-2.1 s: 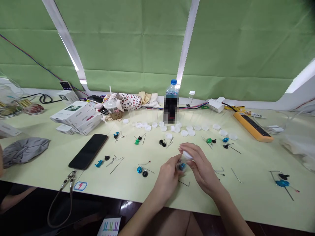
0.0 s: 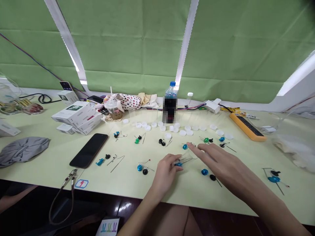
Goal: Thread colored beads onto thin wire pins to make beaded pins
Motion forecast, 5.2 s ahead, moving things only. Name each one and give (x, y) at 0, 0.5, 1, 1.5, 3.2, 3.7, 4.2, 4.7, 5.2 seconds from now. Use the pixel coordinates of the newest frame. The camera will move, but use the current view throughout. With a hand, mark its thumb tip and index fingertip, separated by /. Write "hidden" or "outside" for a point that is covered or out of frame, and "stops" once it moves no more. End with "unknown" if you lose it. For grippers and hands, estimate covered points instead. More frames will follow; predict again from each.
clear plastic tube with blue part inside: (182, 161) (185, 163) (186, 164) (185, 166) (241, 123) (235, 123) stops
white screw cap: hidden (208, 143) (194, 149) (191, 158) (250, 114) (243, 113) stops
thin L-shaped metal key: (187, 161) (188, 161) (191, 165) hidden hidden hidden hidden hidden hidden
left hand: (178, 168)/(185, 157) (187, 165)/(189, 159) (182, 172)/(189, 162) (180, 169)/(191, 166) (132, 163)/(136, 154) (143, 165)/(141, 152) (145, 165)/(142, 154) (147, 167)/(141, 154) (147, 168)/(142, 155)
right hand: (211, 158)/(190, 146) (205, 142)/(199, 137) (201, 146)/(187, 143) (187, 159)/(181, 154) (238, 117)/(245, 116) (240, 113)/(241, 108) (175, 119)/(181, 108) (171, 127)/(183, 115) (166, 137)/(167, 134)

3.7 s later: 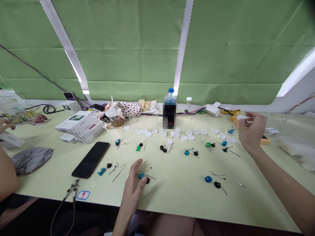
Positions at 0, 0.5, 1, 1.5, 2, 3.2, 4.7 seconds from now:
empty clear plastic tube: (170, 136) (170, 136) (170, 136) (168, 137) (162, 129) (161, 154) (161, 154)
white screw cap: hidden hidden hidden hidden (164, 128) (172, 158) (181, 165)
blue metallic bead: (141, 176) (141, 176) (141, 176) (141, 176) (141, 178) hidden (160, 180)
black bead with stem: (148, 180) (148, 180) (148, 180) (148, 180) hidden hidden (173, 191)
thin L-shaped metal key: (151, 177) (151, 177) (151, 177) (151, 177) (152, 179) (185, 187) (171, 183)
thin wire pin with red tip: (148, 169) (148, 169) (148, 169) (148, 169) (148, 170) hidden (178, 176)
left hand: (144, 174)/(142, 160) (147, 174)/(143, 162) (148, 176)/(143, 162) (149, 177)/(143, 163) (148, 176)/(150, 167) (183, 189)/(187, 178) (164, 184)/(162, 176)
right hand: (238, 117)/(239, 112) (174, 125)/(180, 113) (172, 133)/(183, 120) (167, 143)/(168, 140) (163, 128)/(162, 121) (170, 159)/(165, 148) (177, 194)/(173, 190)

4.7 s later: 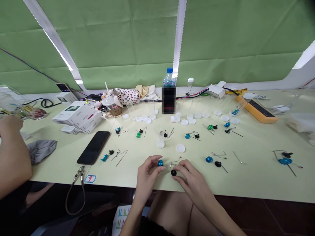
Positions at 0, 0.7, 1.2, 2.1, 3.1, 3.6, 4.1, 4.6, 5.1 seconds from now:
blue metallic bead: (160, 163) (156, 156) (161, 160) (163, 161) (164, 161) (164, 162) (163, 161) stops
black bead with stem: (174, 172) (170, 172) (171, 165) stops
left hand: (164, 166)/(162, 159) (157, 156)/(156, 155) (163, 160)/(160, 158) (167, 162)/(162, 161) (168, 164)/(164, 159) (169, 165)/(167, 160) (168, 163)/(166, 158) stops
right hand: (177, 174)/(173, 171) (172, 174)/(168, 172) (170, 166)/(170, 166) (168, 170)/(168, 166) (169, 169)/(170, 166) (171, 167)/(170, 165) (171, 169)/(168, 161) (175, 167)/(171, 159) (175, 167)/(169, 161)

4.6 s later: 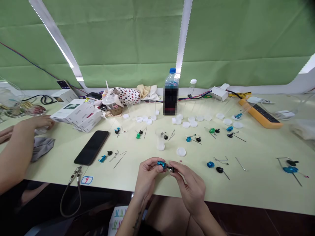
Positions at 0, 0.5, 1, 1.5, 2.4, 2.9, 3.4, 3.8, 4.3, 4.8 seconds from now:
left hand: (165, 166)/(164, 161) (166, 167)/(164, 162) (167, 167)/(164, 162) (167, 168)/(165, 163) (167, 169)/(164, 163) (168, 170)/(165, 163) (169, 171)/(166, 164) (169, 172)/(166, 165) (166, 168)/(162, 161) (167, 170)/(164, 164)

